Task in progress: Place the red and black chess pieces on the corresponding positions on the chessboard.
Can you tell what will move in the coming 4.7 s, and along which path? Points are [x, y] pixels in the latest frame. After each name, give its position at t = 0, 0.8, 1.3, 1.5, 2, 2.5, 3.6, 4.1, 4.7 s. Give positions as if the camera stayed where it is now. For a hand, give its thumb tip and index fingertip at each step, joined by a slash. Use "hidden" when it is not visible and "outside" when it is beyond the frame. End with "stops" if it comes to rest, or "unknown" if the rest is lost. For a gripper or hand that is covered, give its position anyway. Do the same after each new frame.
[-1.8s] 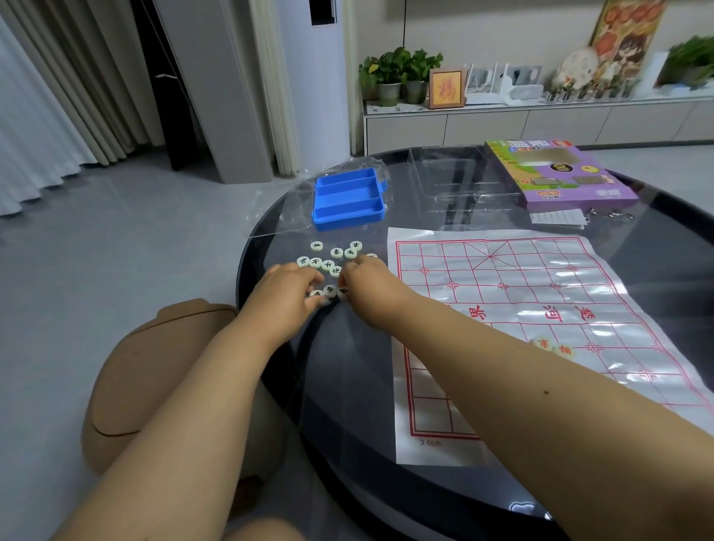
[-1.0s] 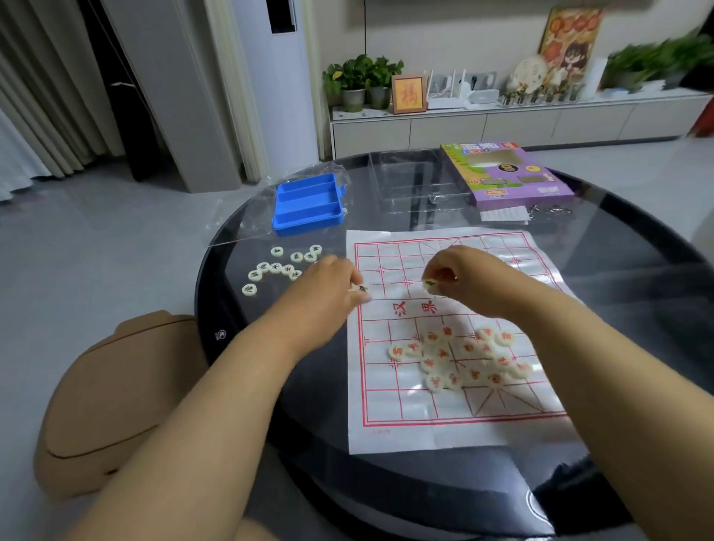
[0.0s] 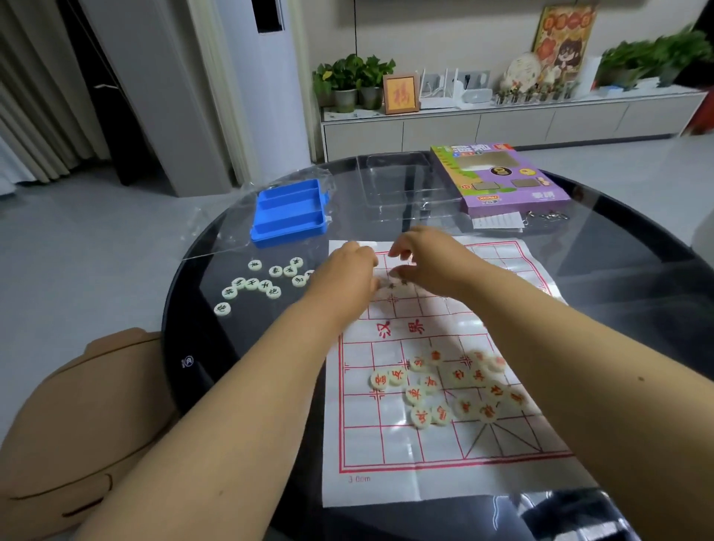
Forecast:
black-marked round chess piece: hidden hidden hidden hidden hidden hidden [393, 294] [411, 302] [411, 302]
black-marked round chess piece: hidden hidden hidden hidden hidden [273, 300] [437, 289] stops
left hand: [389, 276]/[375, 257] [280, 300]/[276, 288] [277, 296]/[269, 295] [277, 293]/[268, 290] [273, 291]/[265, 289] [226, 312]/[220, 306] [397, 295]/[384, 282] [352, 285]/[339, 267] [222, 309]/[190, 296]
right hand: [390, 270]/[389, 248] [290, 290]/[285, 268] [289, 285]/[289, 271] [294, 281]/[288, 263] [295, 291]/[284, 270] [278, 298]/[279, 294] [447, 290]/[430, 282] [413, 258]/[399, 255] [251, 289]/[250, 262]

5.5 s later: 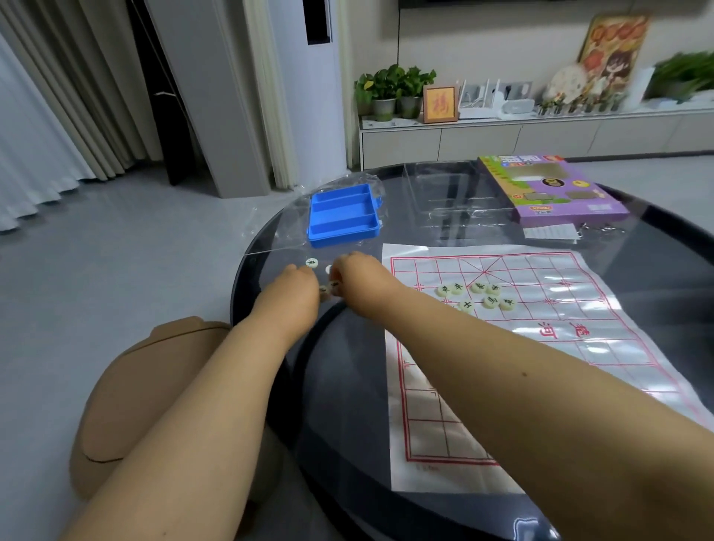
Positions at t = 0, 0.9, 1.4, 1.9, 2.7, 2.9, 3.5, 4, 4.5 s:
black-marked round chess piece: hidden hidden hidden hidden [397, 251] [441, 260] [461, 271] stops
black-marked round chess piece: hidden hidden hidden hidden [429, 248] [484, 257] [489, 269] stops
left hand: [319, 290]/[307, 287] [395, 271]/[390, 266] [334, 275]/[330, 253] [333, 274]/[326, 271] [402, 247]/[393, 243] [446, 257]/[431, 247] [437, 257]/[434, 256] [440, 346]/[435, 330] [419, 361]/[420, 342]
right hand: [344, 288]/[337, 280] [469, 260]/[468, 247] [347, 273]/[341, 242] [342, 276]/[342, 261] [425, 248]/[423, 248] [486, 259]/[478, 256] [542, 271]/[525, 266] [631, 366]/[594, 359] [617, 414]/[589, 413]

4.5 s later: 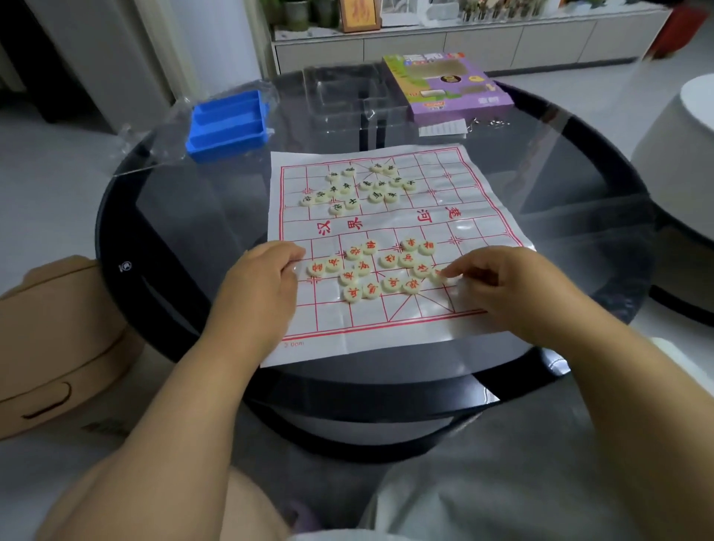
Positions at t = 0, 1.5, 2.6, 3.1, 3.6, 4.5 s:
red general chess piece: [317, 269] [317, 269] [318, 268] [341, 252] [418, 301] [419, 319]
left hand: [290, 254]/[297, 239] [296, 261]/[293, 239] [276, 261]/[290, 236] [287, 258]/[290, 237] [289, 257]/[292, 237] [294, 258]/[293, 238]
right hand: [459, 272]/[437, 274] [405, 252]/[409, 230] [296, 274]/[302, 245] [330, 256]/[332, 238] [416, 305]/[402, 294] [445, 254]/[444, 241]

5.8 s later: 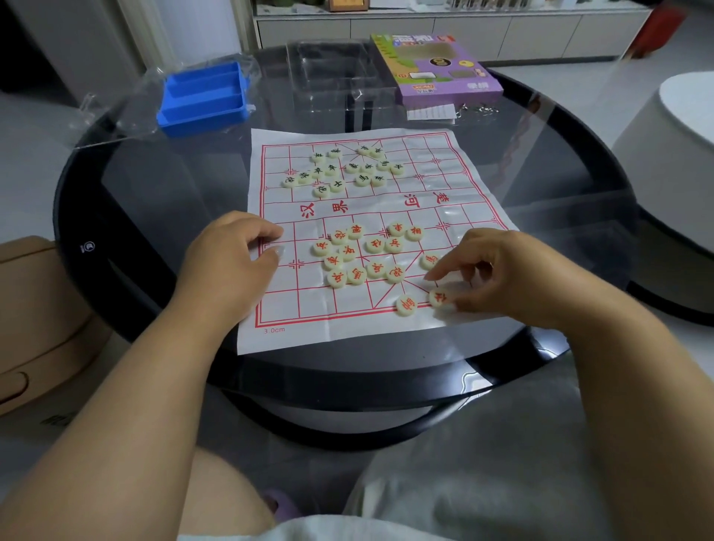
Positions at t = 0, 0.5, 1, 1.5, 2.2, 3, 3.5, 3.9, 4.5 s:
red advisor chess piece: [375, 244] [375, 244] [375, 244] [375, 244] [375, 244] [372, 306] stops
right hand: [436, 299]/[420, 275] [407, 268]/[402, 248] [382, 257]/[386, 237] [427, 234]/[427, 217] [433, 216]/[429, 205] [366, 312]/[359, 288] [376, 293]/[366, 269] [395, 217]/[390, 203] [358, 237]/[352, 219]

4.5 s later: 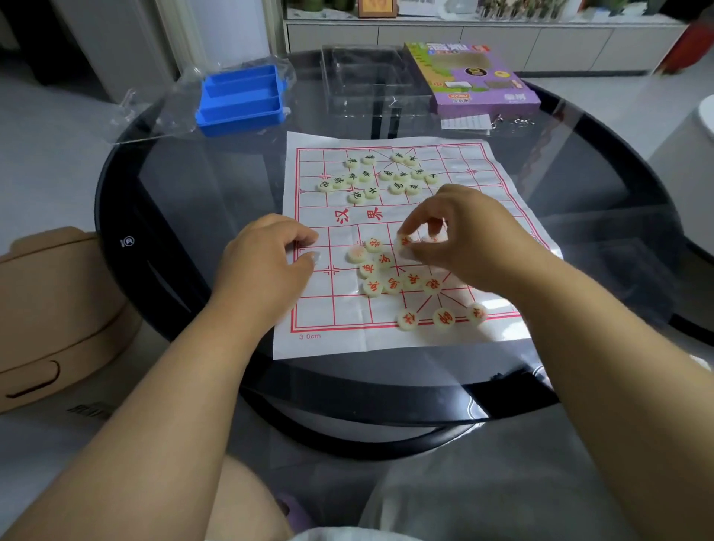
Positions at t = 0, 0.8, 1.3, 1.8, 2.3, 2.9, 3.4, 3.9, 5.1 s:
red elephant chess piece: [406, 240] [373, 323] stops
red elephant chess piece: [452, 244] [452, 244] [452, 244] [452, 244] [452, 244] [452, 244] [452, 243] [515, 303] [513, 312]
red horse chess piece: [469, 273] [469, 273] [469, 273] [469, 273] [469, 273] [469, 273] [469, 273] [469, 273] [455, 260]
right hand: [397, 246]/[390, 227] [434, 257]/[425, 240] [477, 260]/[473, 244] [447, 265]/[439, 245] [384, 274]/[378, 249] [461, 214]/[461, 195] [445, 244]/[445, 228] [507, 308]/[499, 295] [443, 266]/[441, 252]

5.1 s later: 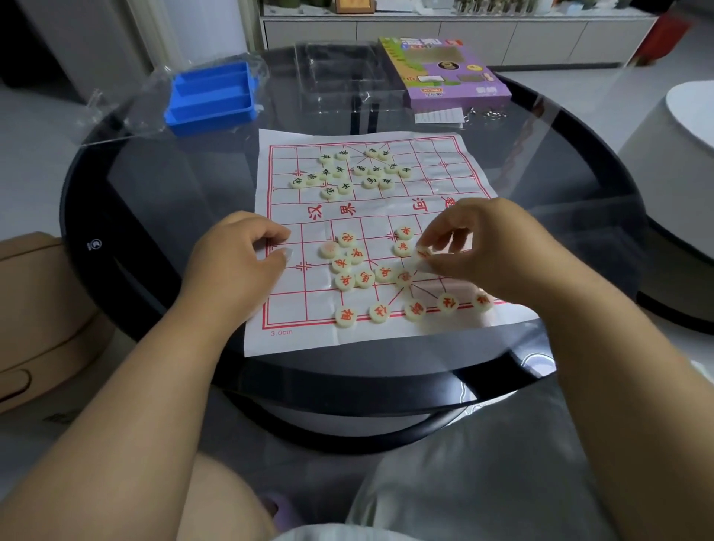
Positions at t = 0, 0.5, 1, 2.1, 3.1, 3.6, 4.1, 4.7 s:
red horse chess piece: [425, 252] [308, 319] stops
red chariot chess piece: [404, 232] [404, 232] [404, 232] [273, 326] [267, 326] stops
red horse chess piece: [365, 279] [365, 279] [365, 279] [365, 279] [365, 279] [364, 278] [507, 254] [513, 295]
left hand: [283, 239]/[281, 222] [281, 241]/[282, 223] [282, 241]/[283, 226] [241, 233]/[278, 228] [269, 229]/[279, 224] [272, 229]/[279, 224] [271, 237]/[278, 227] [272, 240]/[279, 227]
right hand: [412, 258]/[410, 244] [298, 318]/[297, 296] [435, 213]/[434, 199] [260, 327]/[257, 307] [440, 225]/[440, 212] [357, 275]/[353, 253] [494, 263]/[498, 249] [503, 300]/[494, 280]

